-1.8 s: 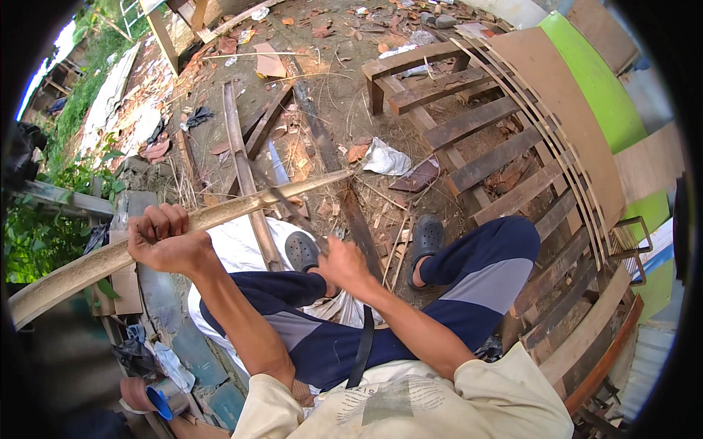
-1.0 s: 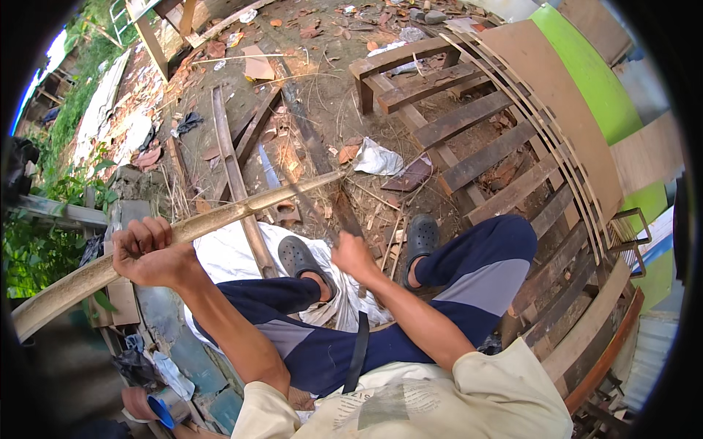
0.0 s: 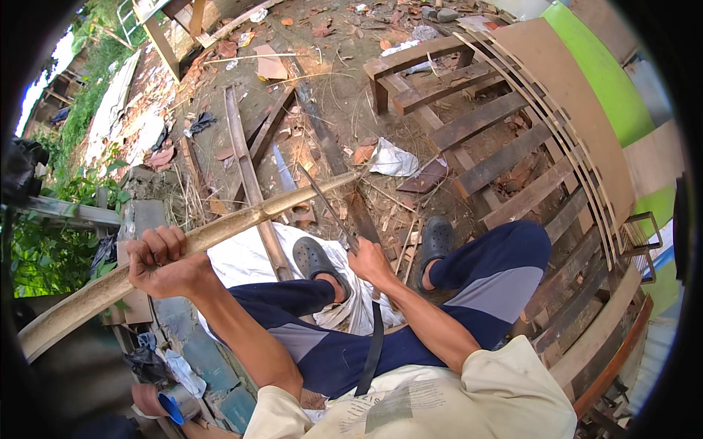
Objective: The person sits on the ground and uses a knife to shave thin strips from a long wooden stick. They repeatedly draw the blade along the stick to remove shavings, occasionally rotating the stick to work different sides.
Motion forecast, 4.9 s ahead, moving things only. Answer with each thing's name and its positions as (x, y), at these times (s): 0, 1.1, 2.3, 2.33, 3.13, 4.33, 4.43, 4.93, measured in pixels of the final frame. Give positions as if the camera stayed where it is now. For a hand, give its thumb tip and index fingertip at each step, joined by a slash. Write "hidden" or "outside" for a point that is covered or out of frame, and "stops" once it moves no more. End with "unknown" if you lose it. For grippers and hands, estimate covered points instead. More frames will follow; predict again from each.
long knife (machete): (331, 211) (297, 214) (287, 232) (287, 232) (305, 208) (306, 205) (283, 218) (291, 214)
left hand: (131, 251)/(148, 260) (138, 267)/(157, 262) (126, 308)/(159, 267) (125, 307)/(159, 266) (116, 304)/(152, 256) (115, 300)/(146, 251) (113, 299)/(144, 250) (111, 296)/(141, 250)
right hand: (350, 253)/(356, 245) (335, 261)/(344, 254) (325, 279)/(335, 273) (324, 280)/(334, 274) (327, 261)/(334, 257) (334, 251)/(341, 245) (326, 261)/(333, 253) (342, 247)/(348, 240)

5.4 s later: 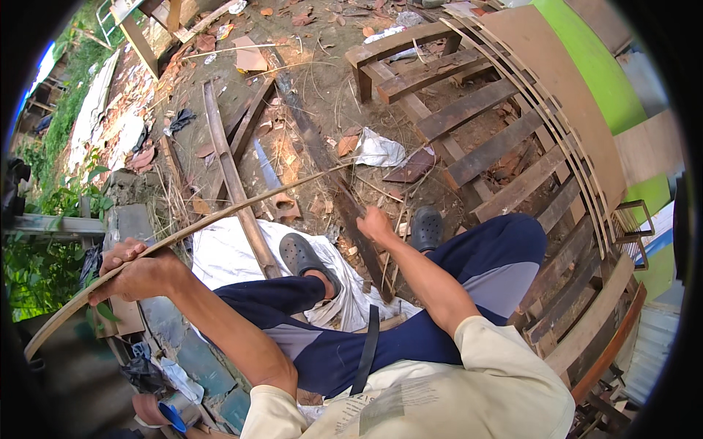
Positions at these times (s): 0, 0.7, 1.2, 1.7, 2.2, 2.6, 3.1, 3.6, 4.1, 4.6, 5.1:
long split bamboo stick: (185, 233) (173, 242) (171, 238) (164, 243) (171, 245) (173, 245) (173, 247) (176, 242) (178, 242) (179, 237) (182, 231)
long knife (machete): (344, 190) (369, 184) (378, 173) (345, 191) (273, 210) (259, 216) (264, 209) (295, 196) (311, 194) (333, 191) (318, 188)
left hand: (92, 313)/(118, 263) (97, 306)/(120, 261) (96, 299)/(108, 254) (87, 300)/(109, 250) (85, 308)/(116, 270) (83, 309)/(117, 273) (84, 308)/(119, 274) (81, 305)/(116, 272) (82, 304)/(115, 275) (79, 300)/(113, 271) (77, 297)/(107, 266)
right hand: (362, 221)/(368, 219) (383, 211)/(388, 213) (387, 192)/(393, 203) (351, 213)/(365, 212) (301, 250)/(313, 243) (299, 257)/(308, 250) (304, 252)/(311, 243) (325, 234)/(331, 225) (338, 227)/(342, 219) (357, 221)/(361, 219) (343, 219)/(350, 216)

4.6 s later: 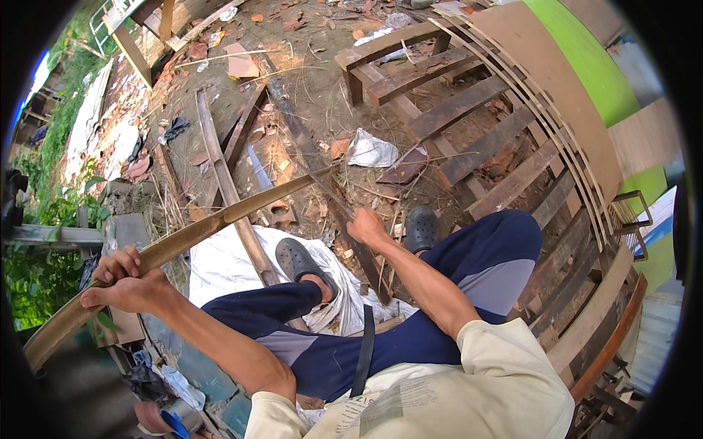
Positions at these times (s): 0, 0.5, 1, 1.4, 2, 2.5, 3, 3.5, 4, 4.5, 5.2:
long split bamboo stick: (174, 244) (177, 238) (177, 235) (172, 239) (169, 241) (165, 245) (163, 251) (166, 250) (163, 249) (163, 259) (169, 258)
long knife (machete): (327, 194) (312, 191) (330, 185) (342, 189) (353, 192) (353, 187) (326, 195) (350, 204) (232, 219) (260, 217) (245, 224)
right hand: (351, 224)/(356, 221) (338, 221)/(344, 218) (346, 214)/(350, 211) (354, 210)/(360, 209) (370, 211)/(376, 207) (366, 209)/(372, 207) (345, 221)/(351, 217) (363, 226)/(367, 226) (277, 253)/(284, 246) (293, 262)/(299, 255) (287, 267)/(294, 260)

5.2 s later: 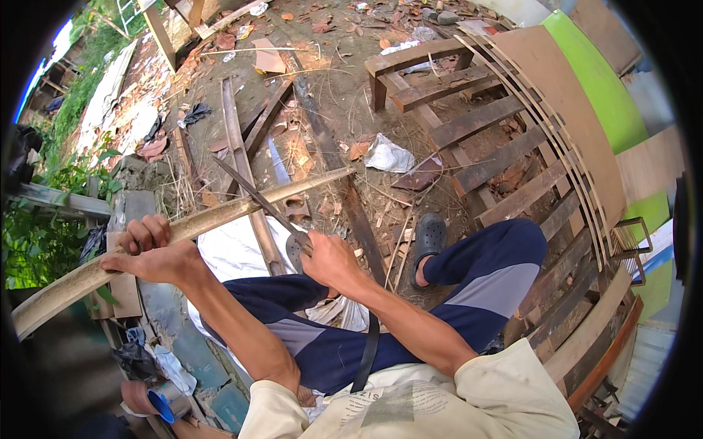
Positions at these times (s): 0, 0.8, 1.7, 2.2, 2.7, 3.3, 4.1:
long split bamboo stick: (193, 225) (200, 218) (198, 223) (199, 220) (196, 217) (188, 220) (180, 233)
long knife (machete): (267, 206) (257, 206) (278, 211) (294, 214) (355, 194) (361, 201) (302, 198)
right hand: (304, 253)/(311, 247) (306, 255)/(315, 248) (319, 252)/(324, 244) (337, 247)/(342, 243) (361, 231)/(366, 229) (372, 232)/(377, 232) (341, 250)/(359, 250)

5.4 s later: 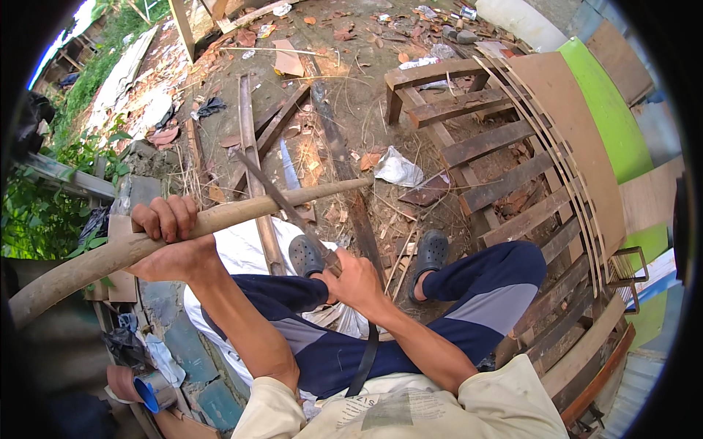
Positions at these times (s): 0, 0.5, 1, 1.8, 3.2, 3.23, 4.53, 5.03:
long split bamboo stick: (209, 221) (205, 225) (212, 221) (201, 224) (208, 218) (207, 218) (221, 211) (212, 214)
long knife (machete): (291, 213) (283, 216) (294, 213) (248, 231) (293, 215) (291, 207) (286, 200) (272, 208)
left hand: (117, 236)/(152, 236) (113, 244)/(151, 238) (111, 253)/(152, 235) (113, 241)/(150, 236) (108, 275)/(142, 218) stops
right hand: (323, 271)/(335, 264) (317, 270)/(327, 265) (322, 266)/(332, 263) (312, 274)/(323, 267) (311, 273)/(321, 266) (316, 269)/(326, 264) (323, 258)/(331, 247) (312, 264)/(322, 257)

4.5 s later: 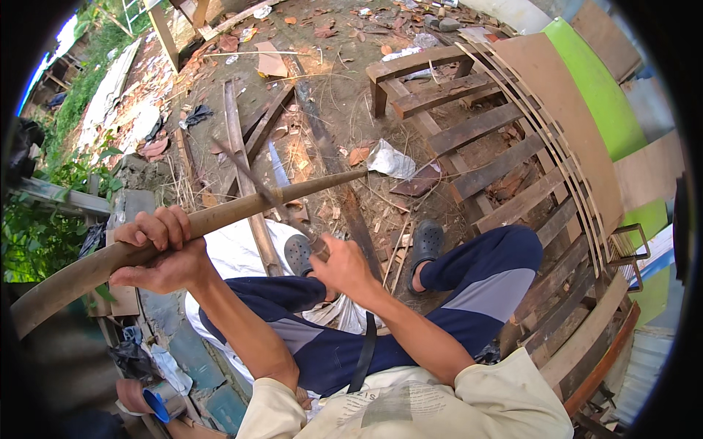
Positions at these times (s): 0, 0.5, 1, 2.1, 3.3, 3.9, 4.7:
long split bamboo stick: (205, 221) (198, 224) (205, 223) (211, 219) (187, 233) (187, 234) (180, 231)
long knife (machete): (272, 203) (259, 212) (260, 220) (290, 196) (227, 245) (293, 210) (220, 224)
left hand: (106, 291)/(136, 237) (104, 290)/(133, 235) (105, 294)/(137, 231) (107, 291)/(136, 232) (99, 291)/(131, 256) (102, 294)/(136, 260) (101, 286)/(128, 244)
right hand: (314, 257)/(321, 246) (303, 265)/(313, 257) (315, 265)/(322, 258) (318, 251)/(326, 240) (293, 292)/(305, 284) (323, 264)/(334, 258) (292, 273)/(303, 263)

